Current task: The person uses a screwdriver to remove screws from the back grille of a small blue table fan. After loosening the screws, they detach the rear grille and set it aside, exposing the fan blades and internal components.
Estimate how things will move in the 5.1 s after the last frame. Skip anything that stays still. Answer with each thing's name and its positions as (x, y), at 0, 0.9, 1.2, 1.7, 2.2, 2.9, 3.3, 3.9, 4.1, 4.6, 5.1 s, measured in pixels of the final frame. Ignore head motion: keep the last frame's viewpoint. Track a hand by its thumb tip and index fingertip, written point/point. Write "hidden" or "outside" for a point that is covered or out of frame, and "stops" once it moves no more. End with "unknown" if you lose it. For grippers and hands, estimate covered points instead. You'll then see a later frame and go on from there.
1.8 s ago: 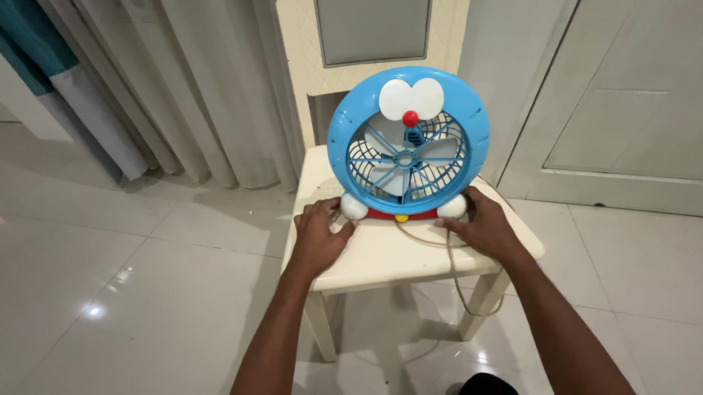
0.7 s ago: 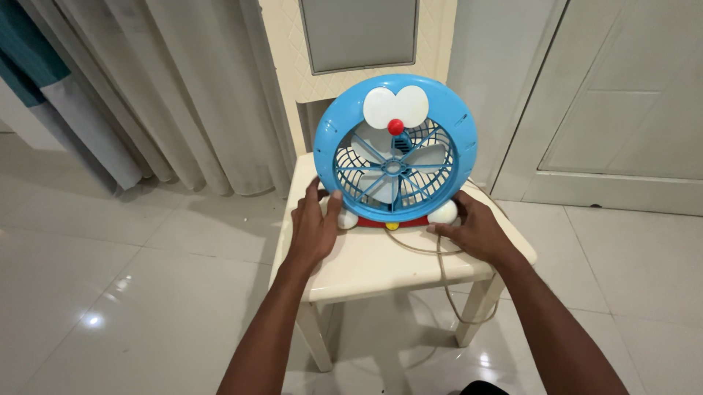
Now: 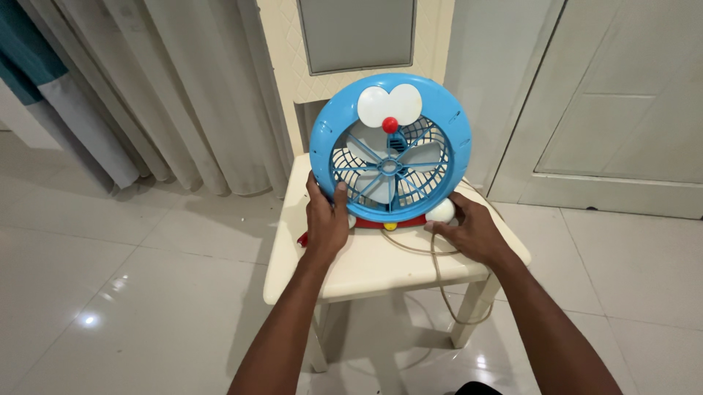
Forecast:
blue cartoon table fan: (390, 155) (401, 141) (396, 145) (383, 145) (368, 146) (379, 158) (395, 164) (395, 162) (399, 161) (404, 157) (411, 152)
yellow and red screwdriver: (303, 239) (303, 239) (303, 239) (303, 239) (303, 239) (303, 239) (303, 239) (303, 239) (303, 239) (303, 239) (332, 211)
left hand: (342, 184)/(318, 168) (348, 163)/(324, 155) (343, 165)/(328, 160) (328, 169)/(322, 168) (314, 181)/(314, 172) (319, 181)/(319, 173) (332, 186)/(320, 173) (337, 188)/(320, 178) (340, 186)/(320, 175) (353, 184)/(327, 172) (327, 214)/(318, 191)
right hand: (426, 226)/(434, 195) (451, 218)/(467, 185) (452, 223)/(467, 189) (509, 203)/(510, 191) (453, 214)/(452, 201) (446, 202)/(446, 190) (435, 197)/(435, 188) (436, 189)/(436, 183) (455, 185)/(454, 176) (433, 227)/(449, 203) (440, 221)/(459, 190)

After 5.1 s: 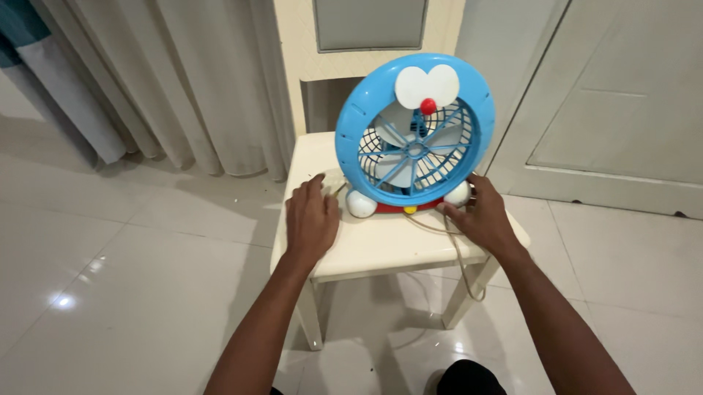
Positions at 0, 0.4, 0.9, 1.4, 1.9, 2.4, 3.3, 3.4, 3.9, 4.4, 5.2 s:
blue cartoon table fan: (415, 137) (411, 139) (410, 140) (397, 150) (396, 154) (411, 156) (412, 149) stops
yellow and red screwdriver: (335, 193) (310, 183) (325, 154) (315, 177) (378, 218) (316, 180) (307, 188) (309, 185) (321, 189) (331, 193) (328, 186)
left hand: (331, 196)/(322, 173) (314, 194)/(304, 182) (351, 152)/(346, 140) (355, 185)/(335, 178) (411, 216)/(382, 201) (325, 181)/(325, 189) (319, 186)/(323, 198) (320, 186)/(325, 198) (336, 185)/(332, 177) (344, 202)/(347, 180) (328, 202)/(328, 181)
right hand: (441, 207)/(461, 177) (437, 211)/(457, 183) (437, 214)/(456, 186) (434, 212)/(441, 177) (386, 237)/(404, 219) (424, 219)/(433, 188) (459, 191)/(460, 178) (461, 189)/(461, 177) (475, 181)/(461, 170) (476, 175)/(454, 167) (478, 175)/(452, 173)

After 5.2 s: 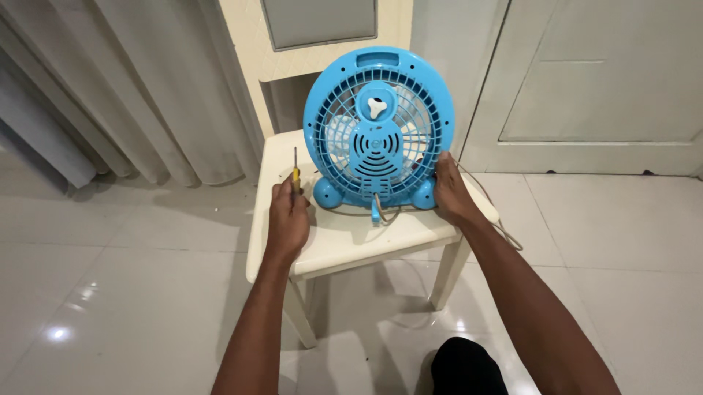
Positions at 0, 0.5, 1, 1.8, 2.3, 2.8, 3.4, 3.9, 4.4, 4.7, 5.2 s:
yellow and red screwdriver: (295, 179) (365, 204) (417, 210) (420, 203) (420, 204) (418, 204) (409, 203) stops
left hand: (299, 196)/(298, 175) (355, 227)/(351, 207) (410, 228)/(409, 218) (416, 227)/(418, 219) (415, 223)/(419, 219) (422, 212)/(409, 216) (414, 210)/(396, 215) (412, 209)/(395, 216) (411, 213)/(394, 218) (398, 230)/(400, 212) (398, 228)/(400, 210)

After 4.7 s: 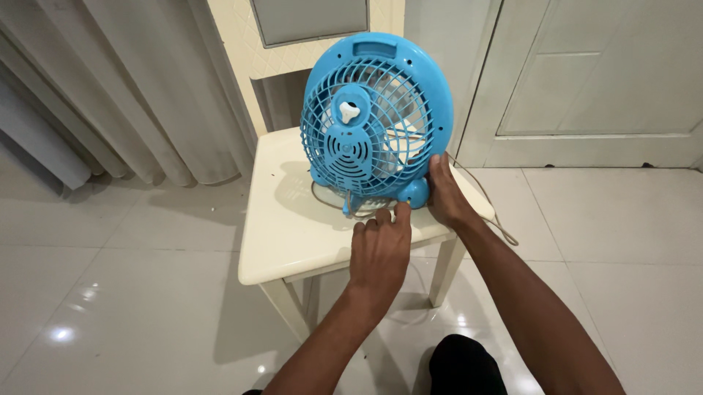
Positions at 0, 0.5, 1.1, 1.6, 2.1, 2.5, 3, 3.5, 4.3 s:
blue cartoon table fan: (376, 121) (376, 122) (377, 122) (376, 122) (375, 124) (370, 132) stops
yellow and red screwdriver: (405, 205) (406, 206) (407, 205) (407, 205) (408, 206) (405, 210) (404, 211) (396, 213) (395, 215)
left hand: (395, 232)/(396, 213) (395, 230)/(396, 211) (393, 235)/(397, 215) (393, 235)/(397, 218) (395, 234)/(396, 221) (406, 227)/(397, 219) (404, 227)/(394, 220) (392, 230)/(384, 217) (392, 232)/(384, 221)
right hand: (437, 153)/(421, 151) (438, 155)/(422, 147) (438, 153)/(423, 145) (438, 155)/(423, 144) (438, 155)/(424, 144) (436, 159)/(427, 140) (453, 151)/(418, 143) (418, 174)/(406, 169) (420, 182)/(410, 176)

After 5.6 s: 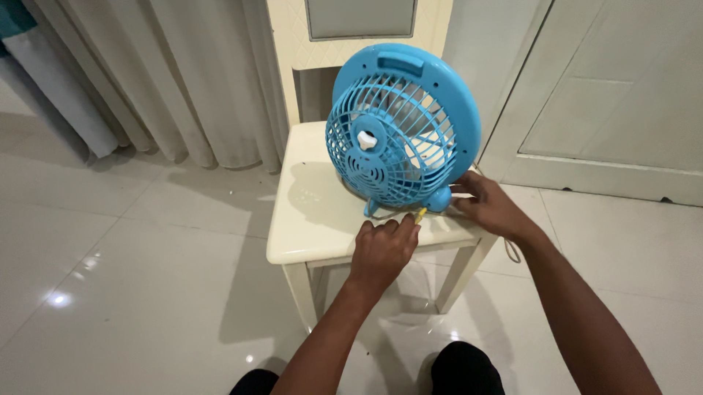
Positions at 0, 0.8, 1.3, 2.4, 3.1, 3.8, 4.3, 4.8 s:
yellow and red screwdriver: (420, 216) (351, 235) (326, 220) (332, 200) (335, 194) (332, 188) stops
left hand: (417, 229)/(408, 224) (349, 252)/(340, 239) (329, 235)/(322, 235) (335, 214)/(328, 216) (336, 209)/(328, 206) (333, 201)/(325, 194) (331, 206)/(323, 197) (334, 195)/(326, 196)
right hand: (454, 198)/(447, 176) (446, 190)/(444, 188) (448, 181)/(442, 185) (449, 189)/(446, 188) (471, 149)/(454, 149) (422, 115)/(410, 117) (417, 121)/(405, 121) (417, 124)/(407, 123)

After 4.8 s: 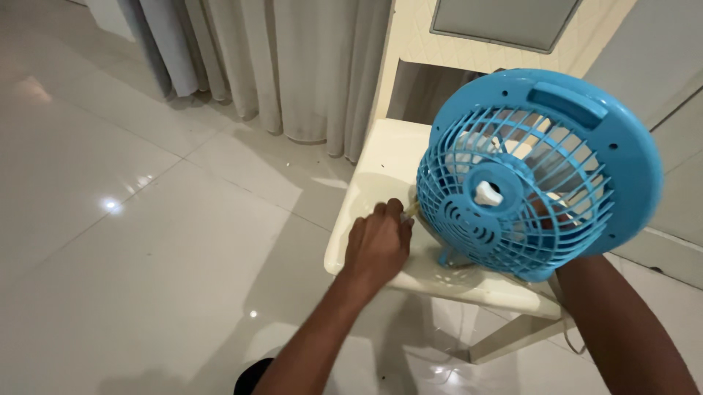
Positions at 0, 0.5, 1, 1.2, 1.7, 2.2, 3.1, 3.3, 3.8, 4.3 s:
blue cartoon table fan: (534, 176) (535, 187) (537, 182) (537, 184) (533, 185) (537, 187) (535, 194) (537, 186) stops
yellow and red screwdriver: (409, 213) (412, 192) (409, 186) (410, 189) (414, 189) (418, 193) (418, 197) (416, 194) (406, 187) (409, 191)
left hand: (408, 220)/(398, 218) (413, 197)/(413, 183) (413, 189)/(410, 186) (416, 196)/(411, 187) (419, 193)/(412, 188) (421, 195)/(415, 191) (424, 204)/(420, 194) (421, 199)/(418, 191) (413, 194)/(411, 189) (415, 193)/(411, 187)
right hand: (520, 161)/(506, 155) (512, 171)/(498, 163) (494, 178)/(482, 169) (493, 179)/(481, 169) (493, 180)/(481, 169) (493, 181)/(481, 169) (507, 175)/(494, 162) (502, 184)/(489, 171) (545, 175)/(542, 157) (537, 168)/(533, 156)

